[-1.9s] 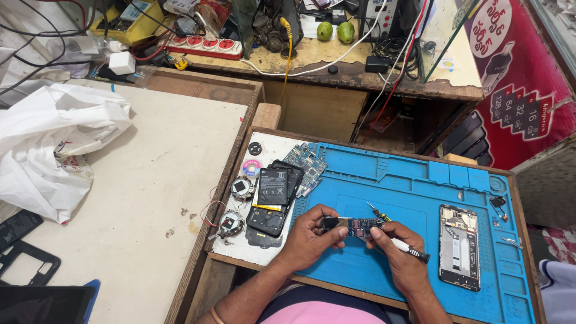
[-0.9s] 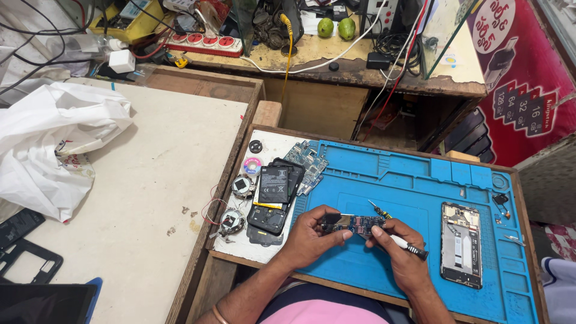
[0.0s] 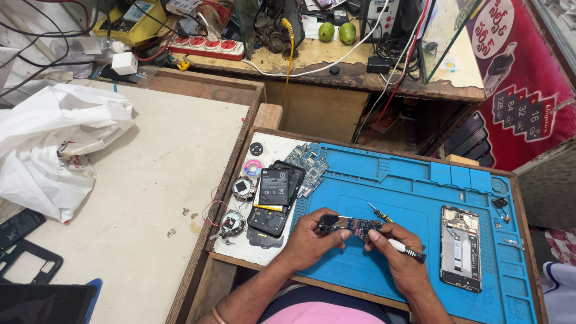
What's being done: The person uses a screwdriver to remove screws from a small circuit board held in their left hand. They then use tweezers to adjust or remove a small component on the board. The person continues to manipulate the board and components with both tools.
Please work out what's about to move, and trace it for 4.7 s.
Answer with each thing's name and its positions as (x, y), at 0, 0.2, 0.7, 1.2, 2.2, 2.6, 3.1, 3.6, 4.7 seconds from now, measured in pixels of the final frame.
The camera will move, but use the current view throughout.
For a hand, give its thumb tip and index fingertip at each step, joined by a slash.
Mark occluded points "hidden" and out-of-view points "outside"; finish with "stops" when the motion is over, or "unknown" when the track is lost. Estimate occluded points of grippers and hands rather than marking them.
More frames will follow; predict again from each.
small phone circuit board with black end: (353, 226) (353, 225) (353, 224) (353, 224) (352, 227) (352, 226) (335, 206) (343, 211) (340, 211)
white and black screwdriver: (398, 246) (398, 246) (398, 244) (398, 245) (397, 245) (396, 245) (396, 256) (381, 257) (387, 260)
left hand: (346, 233)/(343, 227) (345, 233)/(343, 226) (345, 232)/(344, 226) (345, 232)/(345, 225) (345, 231)/(346, 226) (343, 229)/(345, 228) (328, 210)/(331, 207) (335, 215)/(336, 213) (331, 215)/(334, 210)
right hand: (372, 233)/(366, 235) (372, 233)/(367, 235) (372, 233)/(366, 234) (373, 232)/(367, 236) (373, 233)/(366, 235) (372, 233)/(366, 235) (379, 244)/(376, 234) (365, 245)/(367, 231) (368, 247)/(372, 238)

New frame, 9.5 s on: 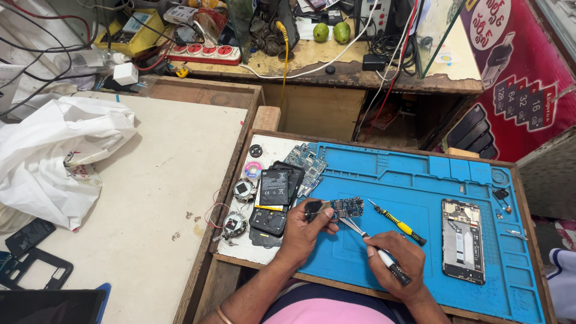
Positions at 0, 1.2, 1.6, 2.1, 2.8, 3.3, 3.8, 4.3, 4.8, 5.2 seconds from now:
small phone circuit board with black end: (336, 209) (338, 209) (337, 210) (338, 207) (338, 206) (339, 210) (343, 217) (347, 223) (345, 221) (347, 225)
white and black screwdriver: (381, 254) (380, 253) (383, 251) (385, 245) (374, 240) (380, 252) (397, 231) (392, 229) (384, 230) (380, 233)
left hand: (329, 210)/(331, 210) (331, 212)/(332, 210) (330, 212)/(332, 210) (331, 209)/(332, 206) (331, 209)/(334, 206) (332, 213)/(334, 211) (335, 217)/(336, 216) (340, 224)/(342, 222) stops
right hand: (370, 247)/(369, 238) (370, 247)/(366, 238) (372, 244)/(369, 237) (373, 239)/(372, 229) (365, 240)/(367, 225) (371, 247)/(370, 235) (385, 230)/(384, 214) (373, 232)/(376, 212) (362, 241)/(369, 214) (356, 247)/(366, 216)

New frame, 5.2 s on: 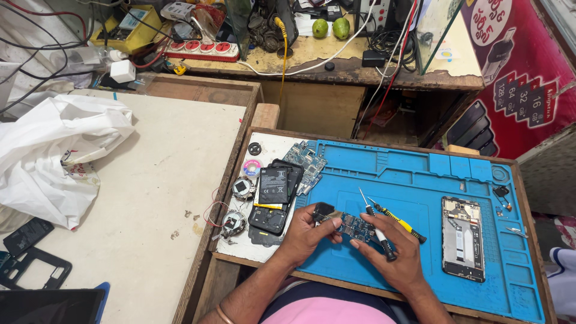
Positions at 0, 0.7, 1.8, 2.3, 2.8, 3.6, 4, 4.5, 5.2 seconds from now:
small phone circuit board with black end: (346, 223) (347, 218) (367, 224) (369, 222) (374, 225) (374, 215) (363, 221) stops
white and black screwdriver: (378, 230) (381, 229) (396, 224) (398, 226) (403, 229) (404, 223) (395, 226) (388, 224) (396, 221)
left hand: (337, 221)/(339, 219) (335, 218)/(340, 212) (353, 229)/(343, 193) unknown
right hand: (355, 245)/(364, 214) (356, 241)/(367, 212) (378, 225)/(381, 217) (382, 226)/(386, 217) (385, 229)/(389, 220) (387, 224)/(391, 214) (377, 227)/(381, 218) (373, 228)/(374, 215) (381, 222)/(385, 211)

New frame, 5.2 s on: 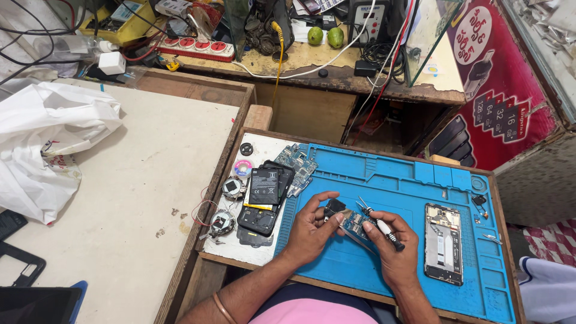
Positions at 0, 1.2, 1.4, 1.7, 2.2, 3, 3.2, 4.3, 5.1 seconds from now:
white and black screwdriver: (383, 226) (385, 225) (383, 224) (381, 226) (372, 231) (376, 231) (383, 229) stops
left hand: (340, 216)/(338, 195) (346, 224)/(341, 205) (344, 222)/(339, 203) (342, 220)/(338, 198) (334, 212)/(332, 194) (340, 219)/(332, 190) (342, 222)/(333, 193) (339, 221)/(333, 212) (348, 233)/(335, 228)
right hand: (368, 227)/(372, 215) (366, 228)/(374, 216) (366, 227)/(372, 215) (364, 228)/(369, 217) (358, 231)/(361, 220) (362, 232)/(363, 221) (367, 229)/(369, 220) stops

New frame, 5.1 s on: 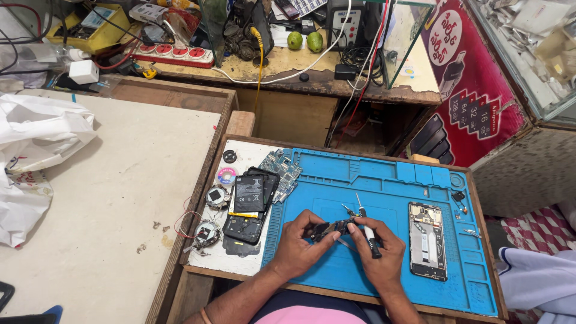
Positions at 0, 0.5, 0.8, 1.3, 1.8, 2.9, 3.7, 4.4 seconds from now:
small phone circuit board with black end: (331, 229) (329, 227) (328, 213) (330, 216) (337, 229) (337, 222) (329, 221) (328, 221)
white and black screwdriver: (368, 230) (369, 233) (367, 230) (373, 227) (377, 228) (382, 227) (368, 233) (367, 233)
left hand: (336, 234)/(323, 229) (336, 234)/(324, 227) (325, 218)/(316, 208) (328, 221)/(318, 213) (340, 235)/(328, 229) (334, 228)/(327, 211) (326, 219)/(320, 208) (325, 220)/(320, 209)
right hand: (352, 228)/(356, 219) (355, 228)/(359, 218) (353, 226)/(358, 218) (358, 222)/(362, 216) (355, 226)/(367, 215) (370, 223)/(367, 217) (355, 228)/(349, 227) (354, 228)/(348, 229)

